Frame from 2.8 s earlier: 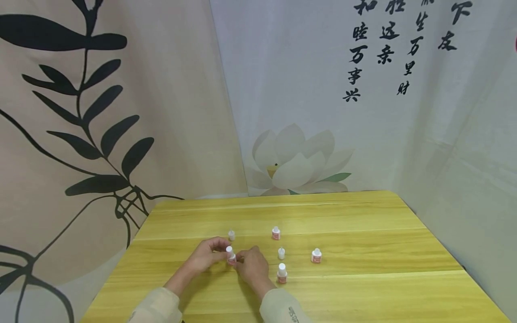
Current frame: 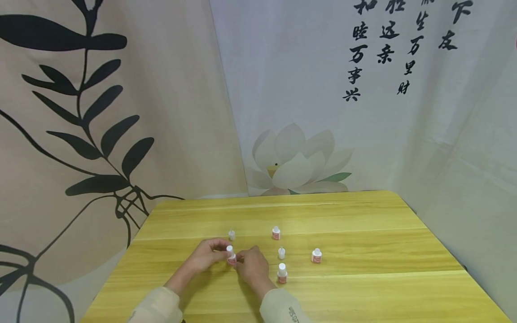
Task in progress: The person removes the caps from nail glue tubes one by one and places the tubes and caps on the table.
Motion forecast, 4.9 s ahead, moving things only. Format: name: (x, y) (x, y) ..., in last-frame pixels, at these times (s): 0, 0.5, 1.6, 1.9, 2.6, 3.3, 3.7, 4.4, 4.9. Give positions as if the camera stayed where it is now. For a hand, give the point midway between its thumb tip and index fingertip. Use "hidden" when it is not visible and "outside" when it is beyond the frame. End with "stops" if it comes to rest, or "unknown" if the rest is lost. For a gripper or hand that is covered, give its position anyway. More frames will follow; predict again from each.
white nail glue brush cap: (229, 249) (230, 248) (230, 246) (229, 243) (225, 242) (220, 244) stops
left hand: (227, 250) (227, 249) (226, 246) (226, 244) (222, 242) (216, 244) stops

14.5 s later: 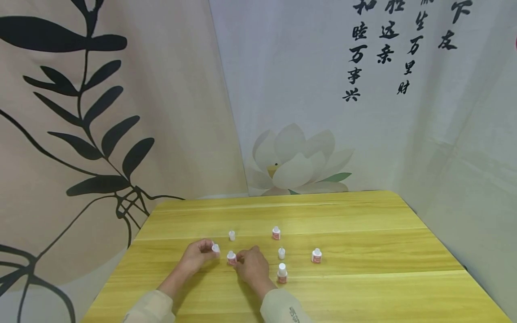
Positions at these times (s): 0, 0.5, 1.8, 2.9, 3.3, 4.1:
left hand: (213, 251) (214, 253) (214, 257) (215, 257) (215, 257) (202, 244)

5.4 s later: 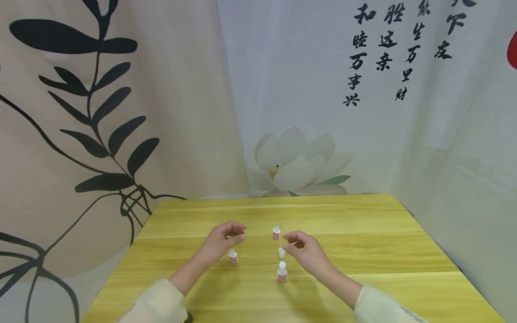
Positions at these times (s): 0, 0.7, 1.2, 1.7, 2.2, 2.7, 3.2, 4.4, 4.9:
left hand: (241, 233) (262, 255) (266, 260) (270, 261) (275, 261) (277, 263) stops
right hand: (278, 242) (288, 265) (283, 272) (280, 275) (278, 279) stops

